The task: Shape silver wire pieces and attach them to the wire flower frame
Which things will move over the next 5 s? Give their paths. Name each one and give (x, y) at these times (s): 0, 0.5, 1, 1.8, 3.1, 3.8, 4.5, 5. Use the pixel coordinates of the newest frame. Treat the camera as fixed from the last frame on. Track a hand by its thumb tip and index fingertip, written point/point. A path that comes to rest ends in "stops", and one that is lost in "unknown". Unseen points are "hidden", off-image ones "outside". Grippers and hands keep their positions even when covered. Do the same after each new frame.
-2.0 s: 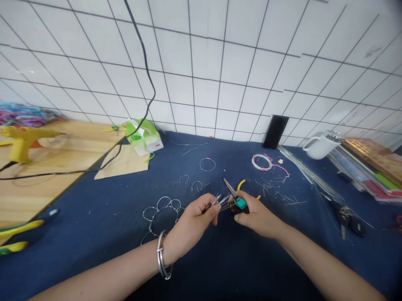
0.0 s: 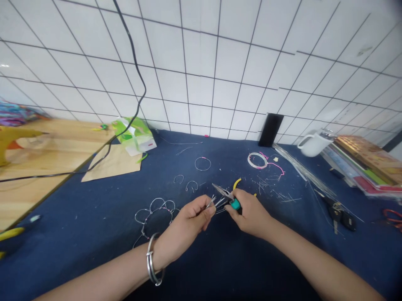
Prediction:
teal-handled needle-nose pliers: (234, 202) (242, 189) (250, 181) (254, 181) stops
bundle of short silver wire pieces: (217, 203) (217, 200) (218, 200) hidden (204, 195) (205, 225) (211, 223) (221, 224)
left hand: (215, 206)/(210, 218) (215, 203)/(211, 214) (214, 202)/(214, 209) (157, 157)/(163, 159) (206, 206)/(210, 212) (207, 231)/(209, 237) (208, 228)/(213, 230) (205, 205)/(230, 210)
right hand: (230, 207)/(231, 204) (239, 194)/(241, 193) (246, 184)/(248, 174) (203, 195)/(197, 183) (201, 199)/(201, 203) (210, 225)/(207, 229) (212, 224)/(210, 227) (214, 234)/(211, 236)

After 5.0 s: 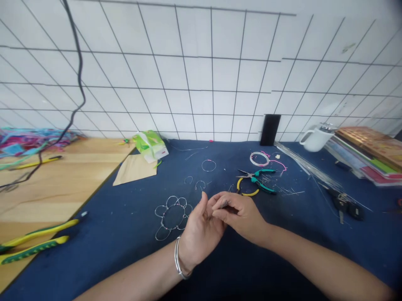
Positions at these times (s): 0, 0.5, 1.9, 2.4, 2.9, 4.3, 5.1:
bundle of short silver wire pieces: (222, 206) (218, 206) (228, 205) (223, 201) (221, 199) stops
left hand: (208, 193)/(229, 195) (204, 191)/(223, 190) (227, 215)/(230, 224) (225, 208)/(230, 216) (220, 204)/(224, 210) (217, 200)/(217, 206) (219, 200)/(219, 208)
right hand: (216, 213)/(214, 213) (213, 212)/(210, 214) (226, 200)/(226, 202) (222, 203)/(222, 208) (223, 198)/(223, 195) (260, 191)/(257, 170) (262, 179)/(260, 170)

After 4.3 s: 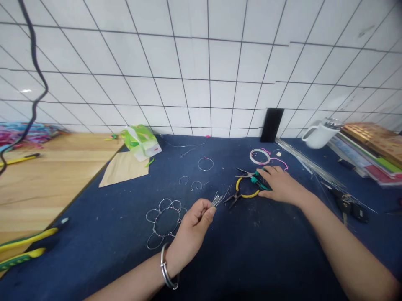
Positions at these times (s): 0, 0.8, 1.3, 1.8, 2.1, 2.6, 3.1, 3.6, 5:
teal-handled needle-nose pliers: (256, 177) (258, 174) (240, 198) (232, 199) (229, 200) (228, 203) (226, 202) (227, 201) (231, 204)
left hand: (215, 207)/(214, 214) (216, 209)/(216, 217) (214, 207)/(216, 208) (208, 202)/(209, 207) (209, 202)/(210, 209) (210, 204)/(209, 213) (209, 203)/(208, 213) (209, 203)/(209, 214) (216, 208)/(213, 220)
right hand: (261, 193)/(258, 170) (263, 180)/(261, 169) (247, 221)/(231, 206) (234, 220)/(227, 199) (230, 218)/(225, 195) (227, 218)/(223, 204) (225, 215)/(224, 207) (224, 214)/(225, 208) (235, 226)/(224, 210)

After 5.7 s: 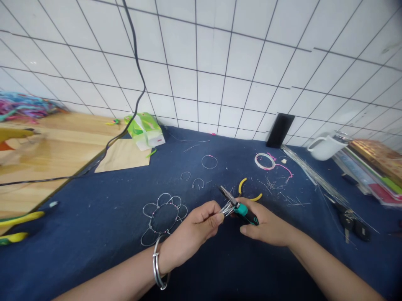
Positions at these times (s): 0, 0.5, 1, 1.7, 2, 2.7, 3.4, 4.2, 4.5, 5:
teal-handled needle-nose pliers: (241, 209) (240, 208) (239, 207) (238, 210) (238, 211) (236, 208) (236, 206) (236, 207) (240, 199) (279, 176)
bundle of short silver wire pieces: (225, 209) (226, 210) (224, 210) (224, 209) (224, 209) (221, 205) (222, 205) (221, 204) (220, 203) (215, 194)
left hand: (225, 214)/(217, 224) (224, 214)/(217, 223) (223, 214)/(216, 224) (219, 211)/(212, 223) (220, 211)/(212, 223) (218, 206)/(214, 220) (219, 206)/(215, 219) (218, 206)/(212, 219) (216, 204)/(212, 217) (213, 199)/(220, 206)
right hand: (243, 230)/(231, 205) (241, 224)/(235, 211) (240, 224)/(236, 212) (238, 221)/(235, 211) (235, 229)/(234, 224) (230, 226)/(229, 218) (235, 231)/(228, 213) (231, 219)/(232, 209) (238, 206)/(236, 195) (276, 185)/(275, 178)

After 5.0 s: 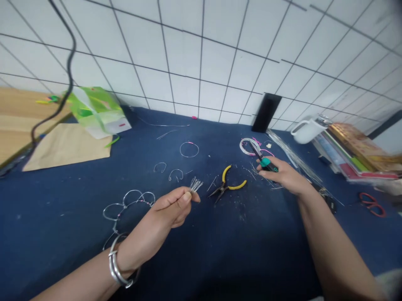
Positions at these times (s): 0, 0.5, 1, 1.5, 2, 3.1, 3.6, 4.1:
teal-handled needle-nose pliers: (265, 162) (269, 161) (229, 142) stops
bundle of short silver wire pieces: (193, 187) (197, 192) (192, 189) (193, 206) (202, 221) (217, 226) (218, 223) hidden
left hand: (190, 194)/(199, 201) (196, 200)/(203, 204) (192, 197)/(199, 203) (198, 209)/(199, 230) (207, 227)/(215, 208) (216, 237)/(221, 243) (218, 234)/(219, 248) (215, 234)/(215, 247)
right hand: (261, 172)/(261, 164) (267, 171)/(271, 163) (225, 149)/(230, 138) (195, 214)/(179, 206) (206, 222)/(202, 228) (219, 218)/(213, 218) (219, 213)/(220, 222) (211, 244)/(209, 242)

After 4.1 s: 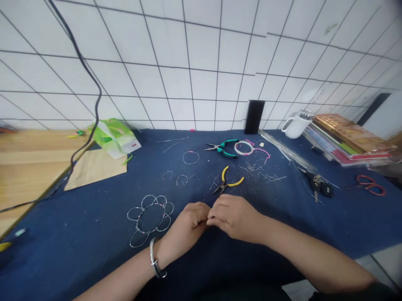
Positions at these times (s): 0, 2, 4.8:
small yellow-handled pliers: (226, 183) (206, 161) (209, 162)
right hand: (211, 221)/(210, 223) (203, 173)/(202, 169) (263, 170)/(259, 170)

